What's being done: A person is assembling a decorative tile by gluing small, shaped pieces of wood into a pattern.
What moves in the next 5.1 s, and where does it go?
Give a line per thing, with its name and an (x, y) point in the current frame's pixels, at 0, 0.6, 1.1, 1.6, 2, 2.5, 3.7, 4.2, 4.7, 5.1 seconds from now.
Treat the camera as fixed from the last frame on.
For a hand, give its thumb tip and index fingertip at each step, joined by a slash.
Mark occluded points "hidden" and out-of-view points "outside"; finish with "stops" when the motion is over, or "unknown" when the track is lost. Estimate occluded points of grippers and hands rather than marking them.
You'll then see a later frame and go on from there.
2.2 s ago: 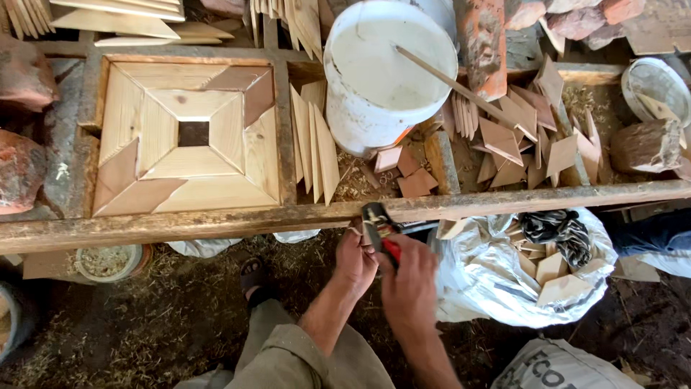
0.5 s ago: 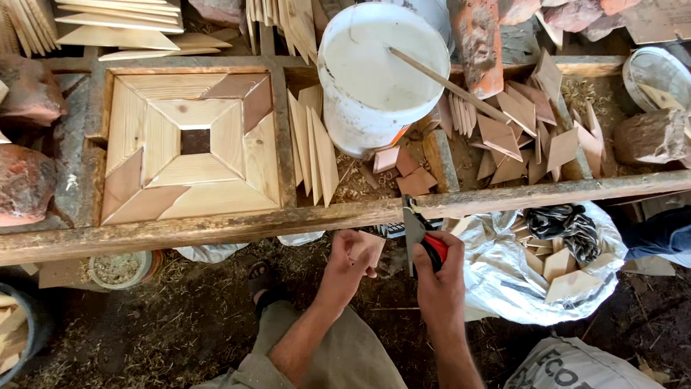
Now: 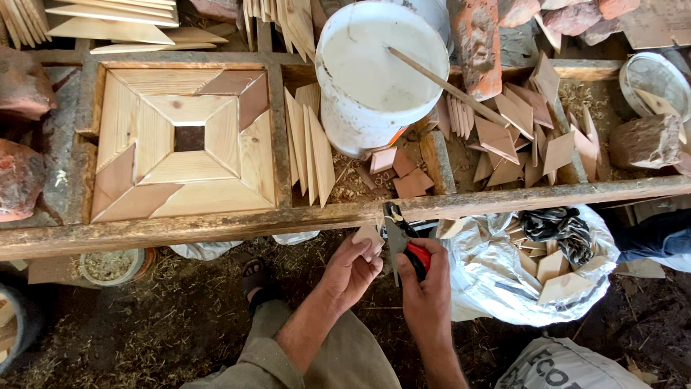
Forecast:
small black and red hand plane: (404, 244) (383, 248) (374, 256) (371, 216) (412, 229) (406, 234) (412, 176) stops
small brown square wood piece: (368, 240) (362, 235) (363, 240) (365, 244) (366, 248) (365, 231) (372, 240) (306, 248) (238, 218) (220, 187)
left hand: (371, 241)/(368, 234) (360, 223)/(369, 228) (359, 233)/(371, 230) (359, 226)/(371, 220) (361, 251)/(363, 250) (367, 235)/(365, 234) (370, 242)/(373, 236) (284, 252)/(292, 228) (223, 215)/(227, 207) (167, 169)/(178, 145)
right hand: (402, 258)/(414, 242) (381, 276)/(396, 262) (372, 278)/(378, 270) (366, 234)/(378, 224) (406, 244)/(422, 232) (401, 253)/(415, 239) (402, 188)/(421, 176) (324, 244)/(318, 232) (268, 283)/(283, 282) (223, 183)/(231, 183)

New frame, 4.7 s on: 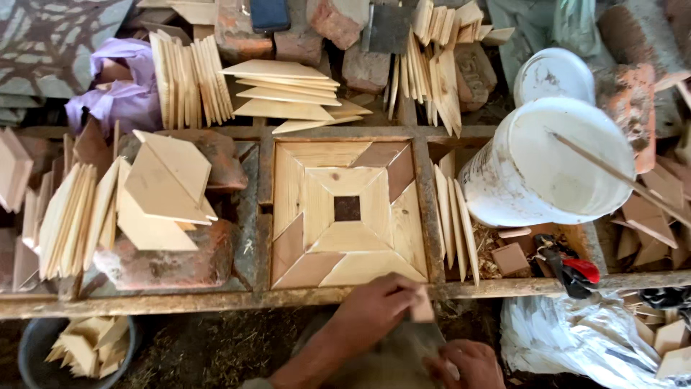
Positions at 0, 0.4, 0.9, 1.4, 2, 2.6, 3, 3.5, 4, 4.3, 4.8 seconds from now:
small brown square wood piece: (421, 306) (388, 264) (349, 196) (347, 200) (349, 201) (349, 201) (348, 200) (390, 264) (504, 331) (529, 348) (511, 321)
left hand: (413, 305)/(416, 297) (354, 253)/(367, 233) (332, 207)/(332, 196) (336, 205)/(337, 187) (336, 205)/(332, 186) (325, 224)/(325, 207) (331, 240)/(332, 224) (389, 256)/(396, 259) (491, 328)/(503, 311) (515, 345)/(544, 332) (518, 320)/(513, 309)
right hand: (428, 360)/(439, 359) (400, 266)/(401, 264) (356, 196)/(361, 196) (357, 203)/(362, 204) (388, 200)/(381, 191) (367, 202)/(361, 187) (355, 193)/(361, 191) (421, 271)/(410, 254) (536, 354)/(528, 333) (561, 373)/(550, 352) (586, 317)/(600, 298)

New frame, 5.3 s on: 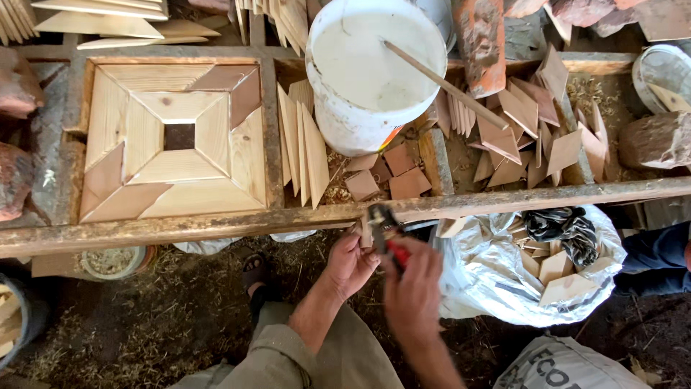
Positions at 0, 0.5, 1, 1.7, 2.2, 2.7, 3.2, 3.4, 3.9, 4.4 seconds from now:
small black and red hand plane: (388, 238) (372, 251) (367, 205) (375, 214) (403, 185) stops
small brown square wood piece: (366, 232) hidden hidden hidden (336, 249) (242, 224) (169, 120) (177, 127) stops
left hand: (366, 228)/(372, 229) (365, 240)/(368, 250) (359, 215)/(382, 223) (367, 231)/(375, 239) (357, 259)/(356, 273) (222, 240)/(226, 217) (161, 191)/(162, 194) (158, 176)/(162, 178) (162, 135)/(159, 124) (161, 138)/(161, 126)
right hand: (383, 257)/(399, 244) (370, 270)/(379, 261) (365, 269)/(379, 257) (370, 236)/(390, 224) (344, 240)/(337, 226) (248, 217)/(259, 210) (173, 109)/(183, 110) (183, 116)/(185, 116) (187, 125)/(193, 117) (188, 119)/(195, 110)

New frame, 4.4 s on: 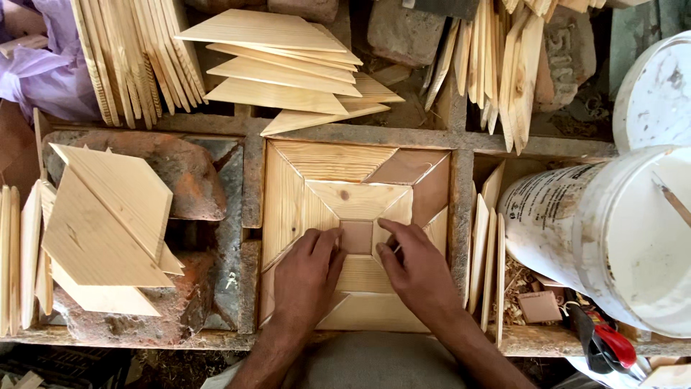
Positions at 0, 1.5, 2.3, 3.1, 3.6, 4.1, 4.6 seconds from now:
small brown square wood piece: (356, 237) (401, 294) (467, 308) (520, 339) (530, 331) (532, 351) (530, 355)
long wooden glue stick: (676, 204) outside (610, 268) (506, 276) (517, 297) (538, 269) (496, 312)
left hand: (340, 251)/(338, 235) (393, 293)/(388, 281) (456, 314)/(455, 276) (515, 351)/(531, 304) (522, 346)/(534, 307) (536, 351)/(549, 291) (555, 368)/(558, 280)
right hand: (380, 247)/(378, 222) outside outside (624, 359)/(608, 354) outside (651, 388)/(639, 359) (608, 381)/(593, 381)

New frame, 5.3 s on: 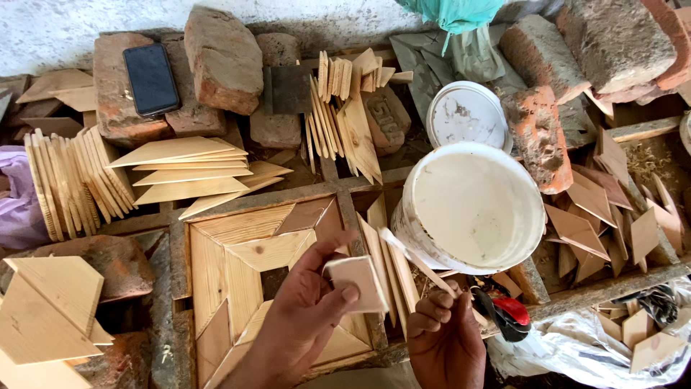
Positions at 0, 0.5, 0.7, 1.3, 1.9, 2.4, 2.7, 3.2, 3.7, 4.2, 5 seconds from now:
small brown square wood piece: (357, 284) (360, 289) (359, 285) (367, 295) (355, 268) (353, 265) (361, 271) (326, 274) (314, 282) (301, 301) (279, 277)
long wooden glue stick: (432, 276) (415, 296) (427, 317) (445, 293) (411, 276) (413, 320) (439, 279) (539, 244) (489, 222) stops
left hand: (357, 291)/(352, 237) (352, 282)/(370, 264) (350, 280)/(367, 270) (355, 287)/(377, 275) (344, 271)/(351, 262) (343, 270)/(354, 262) (346, 276)/(348, 277) (319, 277)/(314, 271) (306, 290)/(303, 280) (268, 328)/(263, 318) (233, 351)/(230, 342)
right hand: (467, 299)/(456, 288) (444, 305)/(436, 308) (455, 324)/(444, 317) (475, 305)/(464, 298) (448, 292)/(441, 289) (447, 321)/(433, 322) (464, 290)/(454, 281) (564, 286)/(542, 252) (488, 348)/(489, 321) (306, 306)/(305, 312) (273, 280)/(292, 276)

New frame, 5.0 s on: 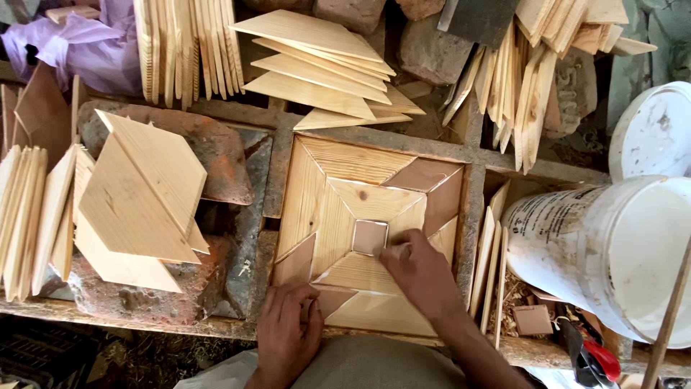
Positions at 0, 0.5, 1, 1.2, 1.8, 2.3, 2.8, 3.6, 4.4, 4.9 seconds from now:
left hand: (314, 303)/(314, 294) (318, 305)/(322, 295) (324, 348)/(328, 333) (325, 356)/(331, 335) (334, 352)/(348, 326) (361, 355)/(371, 319) (365, 365)/(390, 327) (389, 197)/(387, 154) (378, 248)/(388, 213) (377, 251)/(384, 215)
right hand: (379, 250)/(391, 247) (355, 303)/(375, 243) (430, 345)/(432, 315) (427, 364)/(413, 323) (428, 329)/(416, 282) (428, 325)/(415, 284) (432, 332)/(435, 291) (426, 193)/(456, 153) (423, 253)/(424, 227) (436, 292)/(426, 246)

